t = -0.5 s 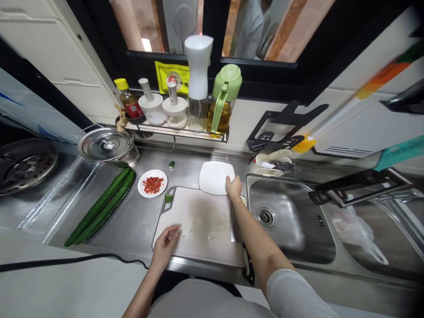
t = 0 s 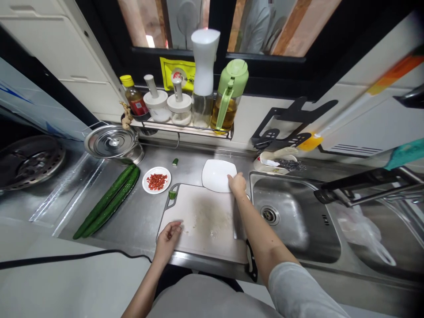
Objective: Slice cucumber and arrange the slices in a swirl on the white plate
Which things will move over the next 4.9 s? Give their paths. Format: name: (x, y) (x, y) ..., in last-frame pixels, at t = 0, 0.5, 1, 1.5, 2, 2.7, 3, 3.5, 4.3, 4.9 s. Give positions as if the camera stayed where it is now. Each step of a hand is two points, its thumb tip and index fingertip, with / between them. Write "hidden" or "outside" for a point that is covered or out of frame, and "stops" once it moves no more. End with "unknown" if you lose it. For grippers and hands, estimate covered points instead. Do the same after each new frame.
cleaver with black handle: (239, 232) (239, 232) (239, 232) (243, 233) (242, 242) (219, 238) (212, 241) (210, 239) (211, 234) (209, 230)
short cucumber piece: (172, 194) (172, 194) (172, 194) (170, 196) (199, 222) stops
left hand: (180, 227)/(180, 224) (175, 223)/(174, 220) (173, 203)/(166, 197) (173, 198)/(168, 192) (200, 227)/(199, 218) (202, 229)/(204, 224) (202, 229)/(204, 224) (202, 230)/(204, 226) stops
right hand: (230, 175)/(238, 176) (233, 174)/(240, 172) (245, 231)/(247, 228) (244, 242)/(250, 234) (243, 250)/(245, 244) (225, 247)/(226, 246) (220, 250)/(220, 249) (221, 253)/(219, 250) (220, 252)/(216, 250) (218, 248)/(215, 246)

